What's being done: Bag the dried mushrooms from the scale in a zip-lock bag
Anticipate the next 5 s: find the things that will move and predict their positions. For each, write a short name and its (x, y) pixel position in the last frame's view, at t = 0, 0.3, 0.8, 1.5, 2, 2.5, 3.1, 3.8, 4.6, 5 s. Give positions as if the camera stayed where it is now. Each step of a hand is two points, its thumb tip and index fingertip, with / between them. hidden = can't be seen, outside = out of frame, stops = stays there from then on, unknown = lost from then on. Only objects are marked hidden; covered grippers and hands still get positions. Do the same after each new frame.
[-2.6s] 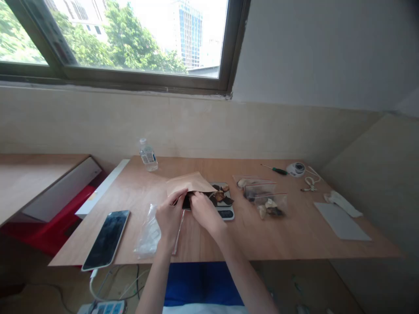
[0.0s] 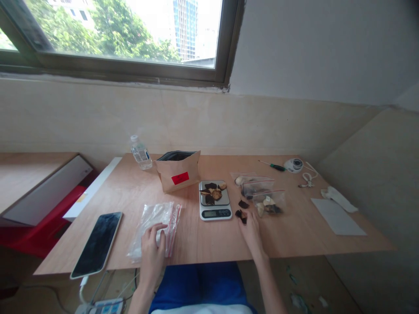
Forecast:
clear zip-lock bag: hidden hidden hidden (161, 224) (179, 218) (192, 219) (197, 215) (191, 214) stops
bunch of dried mushrooms: (213, 192) (213, 192) (213, 192) (213, 192) (213, 192) (213, 192) (213, 192) (212, 195) (216, 193) (201, 203)
curled dark dried mushroom piece: (242, 216) (233, 196) (226, 200) (226, 200) (226, 200) (226, 200) (229, 197) hidden hidden hidden
left hand: (163, 232)/(166, 227) (163, 232)/(167, 228) (161, 232)/(163, 226) (168, 226)/(168, 229) (187, 227)/(187, 225) (176, 219)/(176, 222) (188, 210)/(190, 213) (181, 210)/(184, 213) (188, 209)/(190, 213) unknown
right hand: (240, 216)/(240, 211) (231, 196)/(234, 195) (241, 213)/(237, 209) (214, 236)/(204, 237) (190, 222)/(188, 224) (212, 218)/(211, 222) (226, 196)/(226, 189) (209, 200)/(210, 189) (213, 194)/(213, 185) (204, 195)/(200, 185)

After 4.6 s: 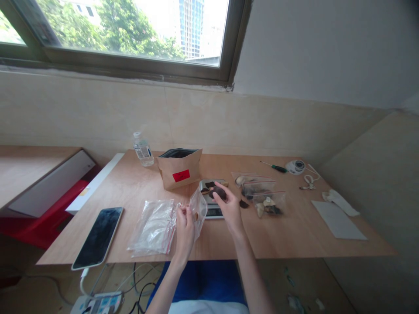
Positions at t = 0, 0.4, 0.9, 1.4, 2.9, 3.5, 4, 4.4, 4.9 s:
bunch of dried mushrooms: (217, 191) (202, 201) (192, 215) (192, 217) (194, 214) (193, 214) (194, 215) (195, 214) (194, 211)
right hand: (214, 193)/(214, 183) (204, 193)/(201, 183) (204, 191)/(205, 184) (210, 183)/(210, 185) (218, 196)/(217, 192) (217, 189)/(214, 184) (223, 187)/(221, 187) (204, 198)/(202, 189) (199, 235)/(211, 201)

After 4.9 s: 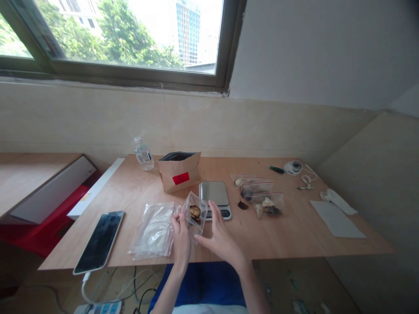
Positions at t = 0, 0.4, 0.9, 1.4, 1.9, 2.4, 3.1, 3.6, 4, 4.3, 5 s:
clear zip-lock bag: (195, 215) (197, 214) (205, 223) (200, 225) (209, 218) (207, 221) (208, 223) (203, 223) stops
bunch of dried mushrooms: (194, 213) (197, 214) (207, 227) (202, 231) (211, 223) (209, 227) (210, 227) (206, 228) stops
left hand: (181, 213)/(184, 215) (187, 213)/(186, 212) (187, 212)/(190, 211) (178, 212)/(184, 219) (191, 212)/(192, 216) (185, 211)/(186, 212) stops
right hand: (199, 236)/(210, 202) (210, 213)/(204, 211) (225, 207)/(220, 206) (219, 210)/(217, 206) (229, 204)/(223, 205) (229, 205)/(223, 208) (229, 207)/(225, 209) (219, 212)/(216, 213) (218, 213)/(216, 214) (218, 213)/(215, 215) (216, 214)/(214, 217)

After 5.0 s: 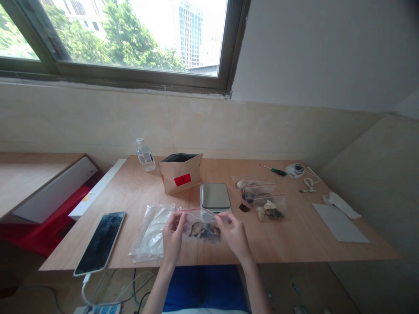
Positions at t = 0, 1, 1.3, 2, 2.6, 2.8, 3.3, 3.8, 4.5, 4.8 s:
clear zip-lock bag: (202, 227) (203, 234) (204, 234) (205, 235) (205, 235) (205, 233) (206, 233) (205, 230) (203, 229) (205, 225)
left hand: (186, 215)/(187, 216) (196, 223)/(198, 226) (198, 223)/(199, 225) (197, 222)/(197, 225) (200, 223)/(202, 224) (198, 221)/(199, 223) (194, 221)/(194, 223) (189, 218)/(190, 218) (180, 214)/(186, 217) (180, 213)/(186, 218)
right hand: (218, 216)/(216, 220) (202, 222)/(202, 224) (204, 219)/(203, 225) (207, 223)/(207, 227) (207, 223)/(207, 226) (210, 221)/(211, 228) (213, 220)/(213, 228) (221, 215)/(220, 224) (224, 217)/(223, 214) (228, 215)/(227, 218)

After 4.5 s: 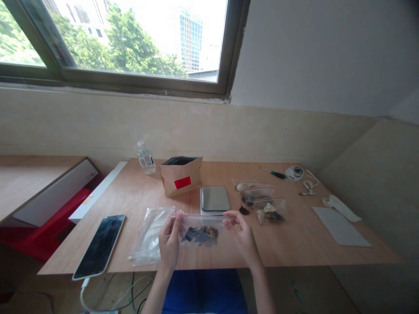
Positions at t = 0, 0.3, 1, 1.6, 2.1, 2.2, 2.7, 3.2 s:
clear zip-lock bag: (203, 231) (205, 227) (266, 212) (271, 215) stops
bunch of dried mushrooms: (201, 235) (207, 230) (266, 214) (271, 219) stops
dark dried mushroom piece: (244, 211) (244, 211) (244, 211) (244, 211) (241, 212) (237, 211) (234, 214) (235, 215)
left hand: (181, 216)/(186, 220) (180, 216)/(186, 221) (170, 215)/(179, 219) (172, 216)/(181, 220) (164, 217)/(173, 220) stops
right hand: (224, 219)/(223, 217) (228, 218)/(227, 221) (283, 202)/(286, 203) (254, 204)/(255, 198) (242, 210)/(237, 205) (240, 208)/(235, 204) (238, 207)/(234, 207) (233, 213)/(232, 211)

